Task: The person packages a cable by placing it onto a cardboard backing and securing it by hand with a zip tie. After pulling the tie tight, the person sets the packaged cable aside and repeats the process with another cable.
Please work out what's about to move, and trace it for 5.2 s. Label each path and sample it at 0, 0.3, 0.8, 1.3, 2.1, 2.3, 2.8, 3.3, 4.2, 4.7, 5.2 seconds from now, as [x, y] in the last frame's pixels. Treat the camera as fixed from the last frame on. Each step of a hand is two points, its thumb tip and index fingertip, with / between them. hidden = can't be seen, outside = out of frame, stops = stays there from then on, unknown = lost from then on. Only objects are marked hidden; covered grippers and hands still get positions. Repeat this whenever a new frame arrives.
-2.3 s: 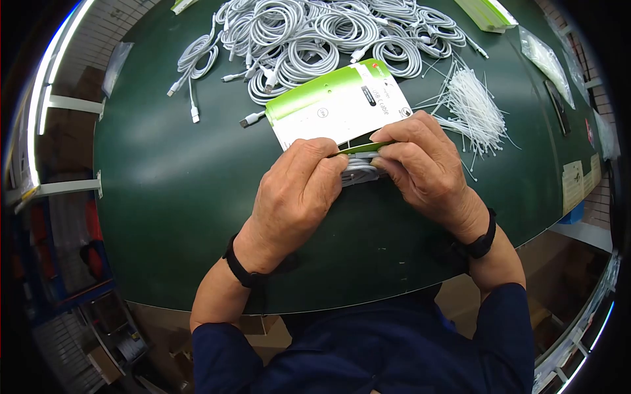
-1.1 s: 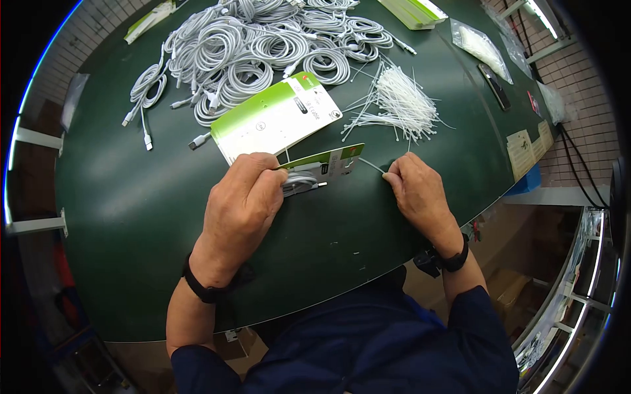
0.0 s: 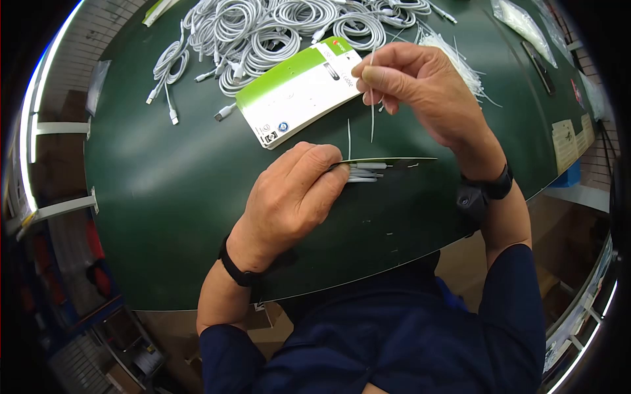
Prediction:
green and white backing card: [380, 162] [383, 164] [383, 166] [384, 166] [387, 164] [385, 164] [360, 162] [349, 175] [352, 184] stops
coiled white USB cable: [361, 173] [361, 174] [361, 176] [362, 177] [364, 174] [363, 176] [339, 175] [341, 175] [348, 181] [347, 181] [341, 179]
white zip tie: [372, 97] [360, 109] [353, 125] [350, 129] [360, 178] [360, 173] [343, 140] [339, 140] [331, 141] [330, 132] [338, 143]
left hand: [333, 176]/[341, 168] [331, 177]/[340, 170] [331, 178]/[340, 175] [332, 178]/[339, 175] [334, 176]/[339, 172] [332, 177]/[338, 176] [315, 168]/[322, 153] [319, 167]/[323, 151] [328, 170]/[331, 160] [327, 171]/[330, 162] [322, 168]/[335, 146]
right hand: [363, 76]/[352, 75] [354, 87]/[350, 86] [348, 103]/[346, 106] [343, 120]/[344, 123] [345, 142]/[342, 152] [345, 152]/[334, 153] [386, 84]/[372, 62] [335, 149]/[340, 138] [326, 130]/[332, 125] [327, 129]/[332, 121] [338, 151]/[323, 142]

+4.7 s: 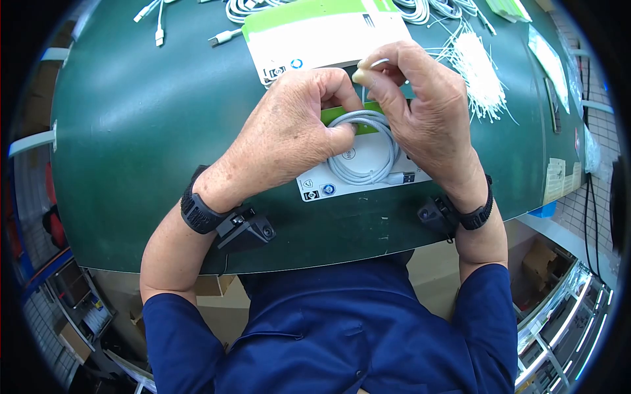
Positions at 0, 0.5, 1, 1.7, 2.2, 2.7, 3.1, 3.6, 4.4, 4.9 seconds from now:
green and white backing card: [367, 152] [367, 148] [364, 143] [355, 128] [355, 128] [353, 129] [348, 130] [370, 123] [390, 149] [407, 152]
coiled white USB cable: [361, 148] [358, 143] [355, 141] [348, 126] [348, 126] [346, 128] [344, 128] [349, 125] [366, 155] [376, 151]
white zip tie: [365, 84] [381, 96] [377, 115] [373, 96] [370, 95] [358, 98] [349, 101] [352, 92] [367, 128] [367, 96]
left hand: [340, 130]/[346, 120] [339, 124]/[359, 103] [332, 121]/[370, 97] [316, 105]/[357, 78] [317, 106]/[356, 76] [319, 107]/[357, 80] [327, 109]/[364, 80] [316, 107]/[369, 66] [326, 133]/[392, 89] [342, 149]/[401, 121]
right hand: [360, 79]/[372, 71] [377, 106]/[362, 90] [392, 127]/[373, 113] [378, 125]/[390, 123] [372, 121]/[389, 123] [371, 133]/[376, 128] [366, 145]/[364, 133] [441, 47]/[435, 36] [371, 113]/[378, 97] [383, 91]/[387, 86]

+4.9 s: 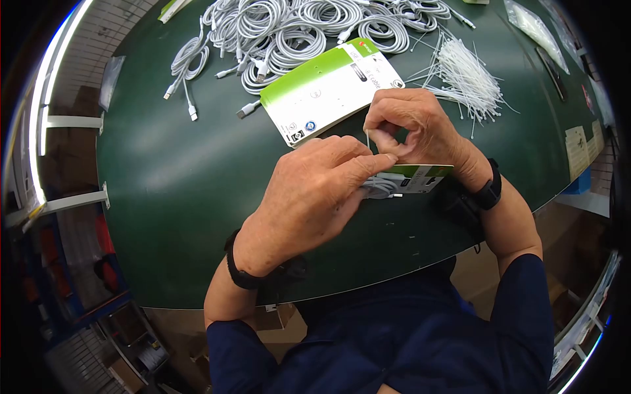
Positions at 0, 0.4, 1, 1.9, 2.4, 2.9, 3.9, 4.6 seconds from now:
green and white backing card: [404, 180] [400, 180] [382, 154] [342, 121] [332, 118] [351, 102] [383, 109] [381, 105]
coiled white USB cable: [380, 186] [383, 187] [360, 167] [338, 149] [331, 143] [347, 126] [372, 122] [374, 119]
white zip tie: [368, 141] [364, 147] [357, 128] hidden hidden hidden hidden hidden
left hand: [355, 189]/[392, 158] [374, 197]/[382, 173] [335, 165]/[348, 144] [322, 138]/[318, 112] [323, 128]/[315, 104] [332, 114]/[315, 76] [380, 156]/[369, 145] [373, 156]/[375, 144]
right hand: [381, 132]/[380, 128] [376, 139]/[378, 136] [390, 96]/[389, 95] [362, 136]/[342, 112] [355, 126]/[331, 106] [366, 120]/[356, 88] [390, 103]/[362, 111] [393, 98]/[375, 99]

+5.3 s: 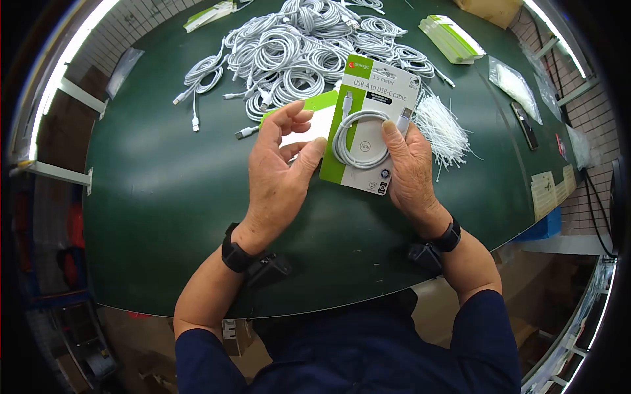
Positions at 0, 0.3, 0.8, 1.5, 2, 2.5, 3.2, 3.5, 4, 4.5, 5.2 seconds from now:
green and white backing card: [369, 126] [363, 128] [362, 135] [355, 141] [327, 171] [335, 174] [337, 157] [336, 157] [261, 100] [291, 121] [327, 137]
coiled white USB cable: [363, 139] [360, 146] [363, 146] [354, 152] [333, 184] [344, 176] [345, 165] [342, 169] [279, 106] [308, 113] hidden
white zip tie: [344, 124] [339, 132] [342, 132] [331, 143] hidden hidden hidden hidden hidden hidden hidden
white zip tie: hidden hidden hidden hidden hidden hidden hidden hidden hidden [417, 136] [439, 105]
left hand: [320, 140]/[304, 107] [349, 155]/[355, 141] [335, 151]/[352, 158] [348, 163]/[353, 161] [324, 182]/[318, 135] [324, 173]/[328, 135] [331, 163]/[333, 138] [332, 165]/[335, 148] [261, 126]/[257, 99] [288, 127]/[292, 99] [335, 164]/[333, 134]
right hand: [388, 121]/[373, 115] [383, 128]/[365, 118] [382, 119]/[370, 113] [369, 129]/[366, 121] [348, 192]/[320, 146] [353, 164]/[348, 130] [356, 162]/[364, 140] [362, 167]/[365, 136] [419, 147]/[422, 141] [422, 139]/[423, 139] [435, 103]/[433, 107]

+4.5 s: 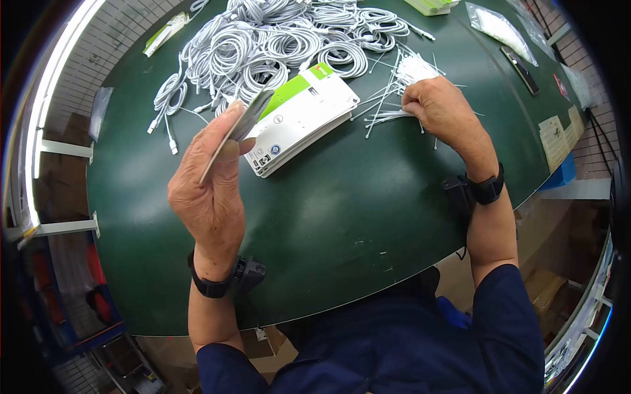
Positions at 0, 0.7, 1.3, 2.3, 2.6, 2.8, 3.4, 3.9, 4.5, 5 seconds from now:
green and white backing card: [237, 133] [286, 137] [291, 141] [282, 134] [284, 136] [283, 143] [282, 143] [285, 144] [288, 147] [277, 145]
white zip tie: hidden hidden [253, 114] [251, 108] [256, 107] [261, 106] [266, 106] [271, 108] [266, 113] [268, 113]
white zip tie: [402, 102] [416, 63] [368, 125] [350, 111] [371, 128] [364, 162] [354, 153] [354, 145] [359, 160] [357, 163]
left hand: [232, 143]/[234, 108] [303, 164]/[290, 132] [308, 162]/[303, 141] [303, 163]/[289, 144] [303, 164]/[286, 153] [300, 167]/[287, 159] [304, 169]/[285, 163] [312, 172]/[293, 165] [316, 177]/[294, 170] [315, 179]/[293, 175]
right hand: [408, 105]/[410, 104] [411, 63]/[410, 67] [359, 107]/[357, 106] [353, 130]/[352, 116] [354, 136]/[354, 123] [337, 169]/[342, 152] [332, 166]/[336, 154] [336, 157]/[339, 141] [340, 162]/[340, 154] [337, 167]/[338, 157]

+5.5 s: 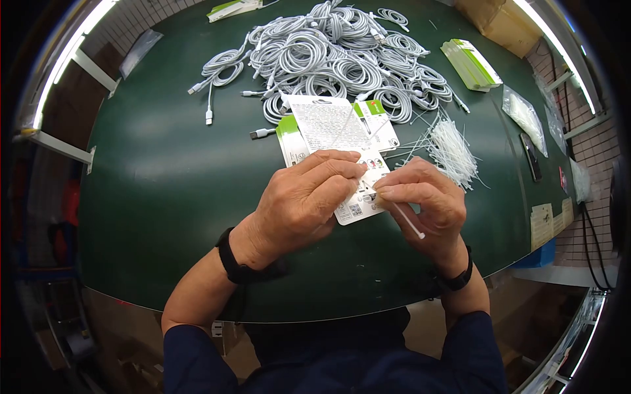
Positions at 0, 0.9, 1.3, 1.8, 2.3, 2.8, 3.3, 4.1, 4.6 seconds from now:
green and white backing card: [340, 158] [371, 214] [343, 191] [350, 191] [354, 180] [349, 175] [348, 175] [358, 194] [359, 194]
coiled white USB cable: hidden [372, 231] [346, 187] [356, 190] [360, 182] [356, 175] [356, 176] [364, 195] [363, 196]
white zip tie: [394, 204] [363, 188] [350, 181] [358, 179] [360, 185] [357, 189] [354, 191] [378, 169] [379, 175]
left hand: [357, 200]/[350, 187] [359, 195]/[366, 184] [320, 137]/[341, 130] [347, 164]/[352, 140] [345, 168]/[347, 142] [335, 158]/[340, 133] [336, 158]/[341, 132] [355, 182]/[357, 149] [354, 182]/[359, 151]
right hand: [381, 197]/[383, 192] [387, 174]/[375, 174] [377, 180]/[376, 169] [363, 182]/[367, 174] [360, 185]/[374, 178] [348, 227]/[369, 217] [346, 234]/[370, 222] [376, 164]/[384, 154] [381, 202]/[369, 184]

